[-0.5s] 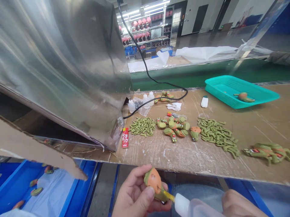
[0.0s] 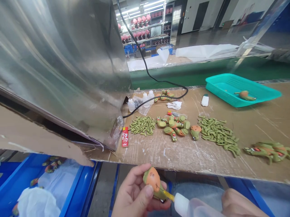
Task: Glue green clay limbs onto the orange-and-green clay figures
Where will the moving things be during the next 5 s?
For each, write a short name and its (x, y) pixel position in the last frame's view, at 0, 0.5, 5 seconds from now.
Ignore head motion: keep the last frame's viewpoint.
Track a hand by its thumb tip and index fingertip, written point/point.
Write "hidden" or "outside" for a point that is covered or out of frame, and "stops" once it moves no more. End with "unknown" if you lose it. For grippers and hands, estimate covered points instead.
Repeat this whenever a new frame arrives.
orange-and-green clay figure body: (155, 182) (147, 187) (154, 195)
clear glue bottle with yellow nozzle: hidden (198, 161) (177, 150)
left hand: (153, 186)/(150, 167) (151, 181)/(148, 174) (153, 196)/(157, 172)

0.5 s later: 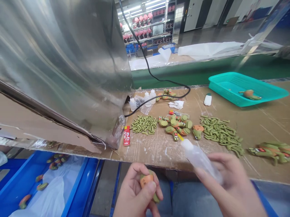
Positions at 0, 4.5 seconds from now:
orange-and-green clay figure body: (149, 185) (156, 194)
clear glue bottle with yellow nozzle: (200, 160) (179, 149)
left hand: (153, 180)/(149, 173) (154, 194)/(159, 171)

